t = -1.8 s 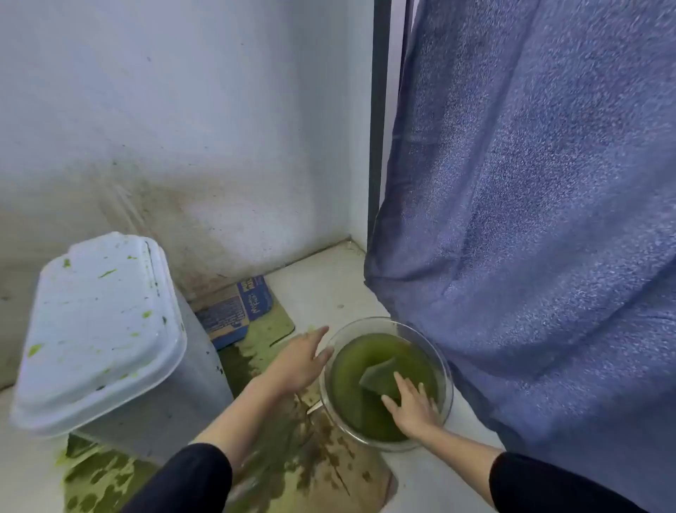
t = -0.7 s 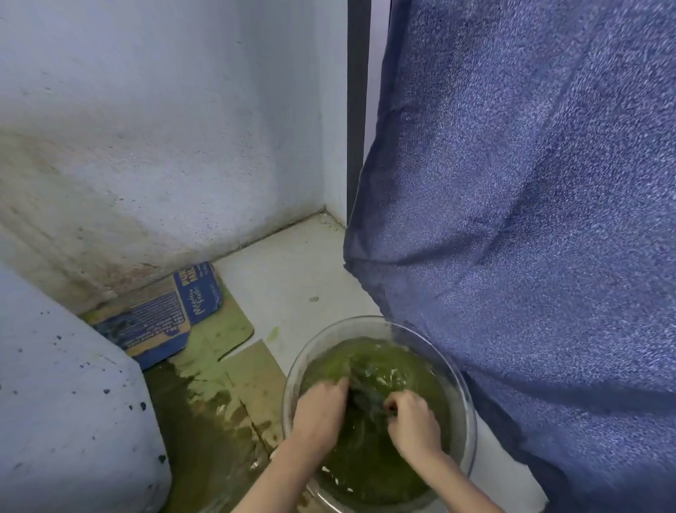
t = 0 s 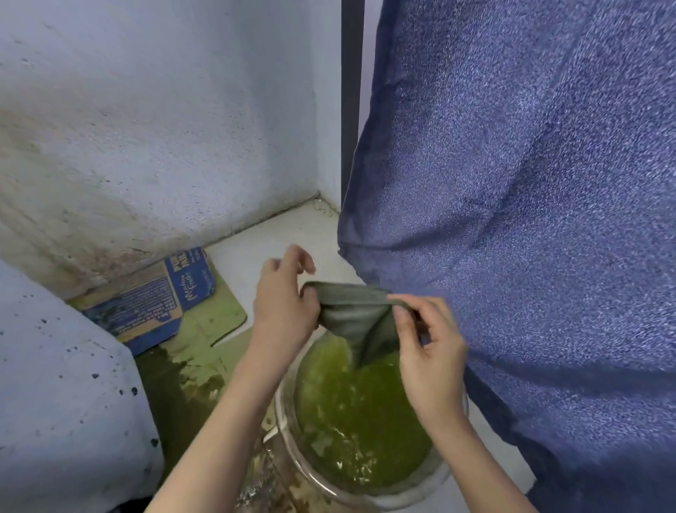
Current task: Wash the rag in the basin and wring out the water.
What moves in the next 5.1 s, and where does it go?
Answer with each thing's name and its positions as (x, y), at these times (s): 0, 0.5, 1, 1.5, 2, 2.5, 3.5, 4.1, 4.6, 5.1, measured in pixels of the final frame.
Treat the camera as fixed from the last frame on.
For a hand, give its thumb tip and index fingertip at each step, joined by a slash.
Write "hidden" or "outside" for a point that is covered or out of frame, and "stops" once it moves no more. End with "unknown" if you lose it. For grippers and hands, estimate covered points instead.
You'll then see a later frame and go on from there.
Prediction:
gray-green rag: (359, 317) (347, 374) (344, 367) (337, 360) (360, 340) (368, 349) (355, 348) (364, 379) (356, 355) (348, 328)
left hand: (301, 283)/(314, 270) (332, 391)/(330, 377) (355, 334)/(334, 334) (371, 380)/(350, 320) (363, 319)/(370, 307) (330, 306)/(362, 328) (352, 284)/(368, 313) (381, 287)/(384, 313) (353, 297)/(363, 315) (339, 257)/(399, 250)
right hand: (399, 306)/(388, 298) (353, 368)/(352, 373) (359, 334)/(363, 333) (327, 327)/(324, 334) (364, 353)/(329, 368) unknown

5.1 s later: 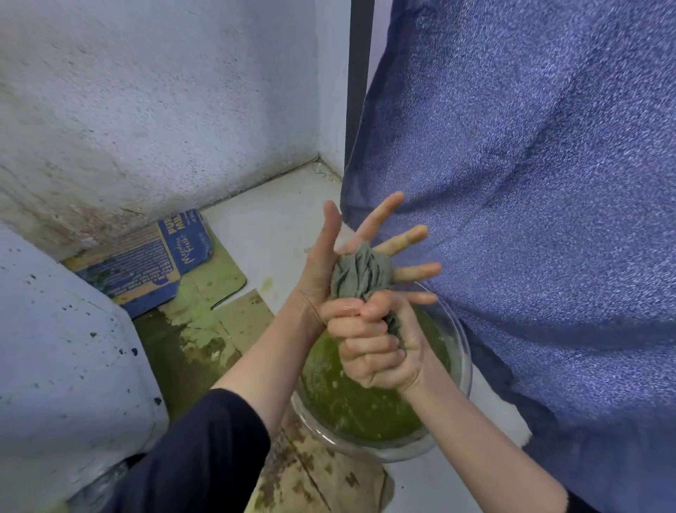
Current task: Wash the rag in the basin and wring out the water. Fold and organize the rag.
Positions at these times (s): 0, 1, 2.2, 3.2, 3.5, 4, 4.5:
gray-green rag: (362, 280) (376, 271) (359, 284) (123, 14) hidden (169, 88) hidden
left hand: (354, 204)/(416, 201) (357, 193)/(397, 230) (381, 238)/(361, 249) unknown

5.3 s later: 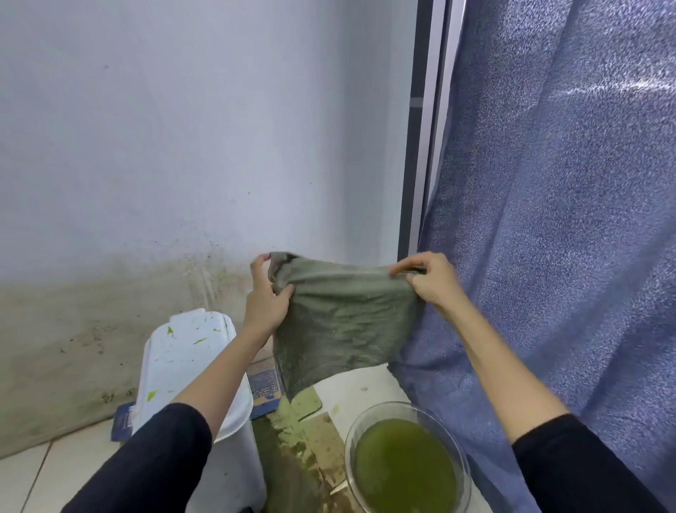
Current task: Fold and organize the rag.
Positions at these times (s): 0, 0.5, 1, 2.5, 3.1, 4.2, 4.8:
gray-green rag: (340, 317) (335, 320) (346, 329) (347, 326) (359, 319) (351, 289) (360, 301)
left hand: (291, 282)/(274, 257) (266, 286)/(274, 255) (258, 275)/(259, 266) (275, 275)/(281, 264) (348, 268)/(362, 258) (304, 250)/(327, 255) (332, 264)/(336, 254)
right hand: (412, 279)/(388, 270) (428, 276)/(408, 252) (432, 296)/(421, 275) (404, 284)/(410, 273) (380, 274)/(373, 259) (374, 241)/(393, 200) (384, 249)/(375, 223)

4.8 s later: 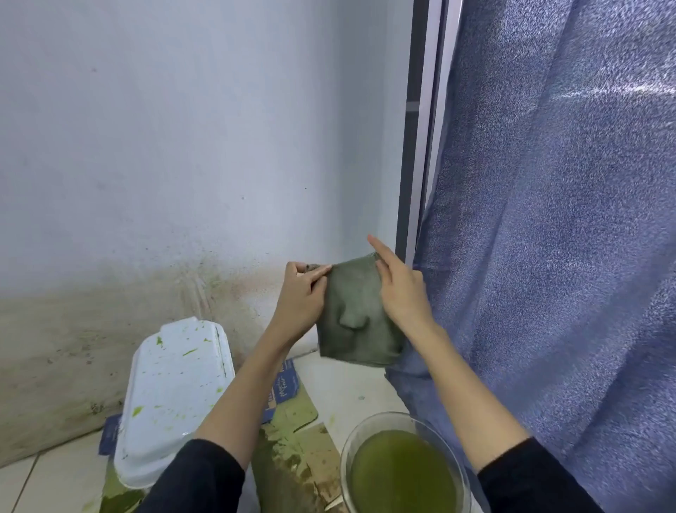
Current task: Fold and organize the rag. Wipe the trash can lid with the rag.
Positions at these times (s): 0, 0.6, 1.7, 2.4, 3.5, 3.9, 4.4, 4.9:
gray-green rag: (354, 312) (347, 307) (208, 314) (180, 344) (212, 338) (228, 366) (185, 391) (162, 391)
left hand: (325, 274)/(329, 263) (322, 255)/(331, 233) (197, 339)/(186, 298) (154, 374)/(146, 365) (150, 381)/(152, 363) (153, 372)/(154, 361) (121, 374)/(119, 369) (110, 374)/(100, 373)
right hand: (379, 258)/(369, 231) (391, 232)/(355, 222) (221, 279)/(211, 286) (144, 354)/(182, 322) (209, 318)/(216, 312) (227, 343)/(224, 353) (163, 381)/(161, 359) (139, 379)/(130, 372)

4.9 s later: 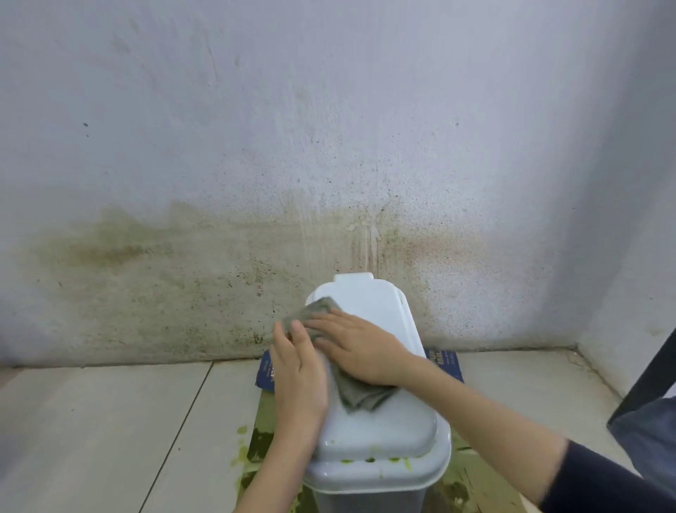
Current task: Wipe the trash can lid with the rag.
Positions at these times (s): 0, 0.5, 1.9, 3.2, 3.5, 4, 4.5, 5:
gray-green rag: (338, 358) (402, 325) (370, 349) (406, 463) (381, 351) (374, 302) (377, 399) (336, 357)
white pedal trash can: (370, 407) (370, 407) (316, 401) (320, 411) (363, 416) stops
left hand: (294, 321)/(279, 314) (334, 334)/(329, 311) (293, 340)/(295, 317) (299, 339)/(299, 318) (343, 338)/(341, 316) (327, 334)/(319, 312) (288, 314)/(299, 315) (371, 337)/(310, 311)
right hand: (317, 334)/(306, 321) (391, 301)/(385, 291) (360, 312)/(359, 308) (380, 419)/(373, 405) (356, 303)/(354, 293) (344, 282)/(349, 265) (336, 366)/(336, 334) (403, 287)/(388, 290)

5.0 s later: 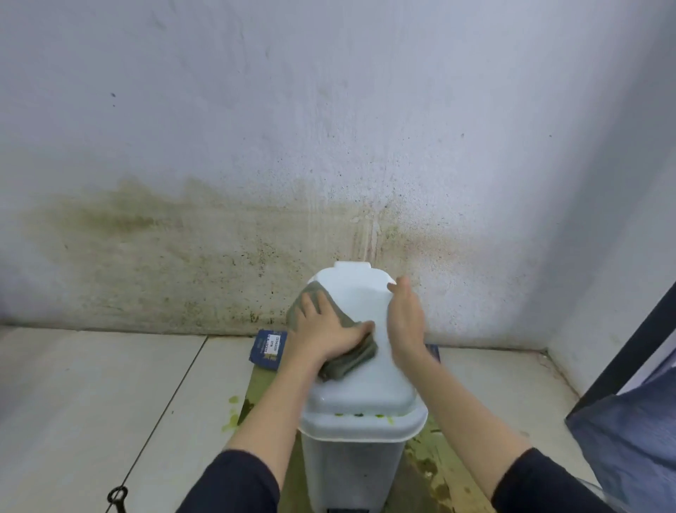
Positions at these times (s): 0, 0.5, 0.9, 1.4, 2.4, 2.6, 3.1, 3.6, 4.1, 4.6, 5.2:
gray-green rag: (336, 333) (352, 364) (364, 297) (395, 338) (381, 294) (373, 296) (377, 357) (355, 348) (322, 377) (348, 342) (336, 340)
white pedal trash can: (359, 386) (389, 380) (404, 375) (424, 380) (421, 380) (416, 381) (417, 382) (409, 382) (403, 378) (400, 379) (391, 379)
left hand: (369, 317)/(314, 291) (359, 324)/(346, 300) (365, 267)/(368, 259) (394, 295)/(386, 274) (399, 256)/(395, 271) (391, 256)/(386, 274) (383, 306)/(394, 295) (371, 297)/(375, 281) (352, 367)/(362, 354) (356, 352)/(375, 316) (341, 301)/(349, 280)
right hand: (403, 276)/(387, 278) (381, 296)/(381, 278) (406, 296)/(401, 279) (423, 298)/(415, 279) (430, 297)/(421, 280) (423, 297)/(413, 279) (427, 298)/(418, 279) (415, 297)/(406, 278) (405, 297)/(396, 278) (401, 297)/(393, 278) (392, 297)/(383, 277)

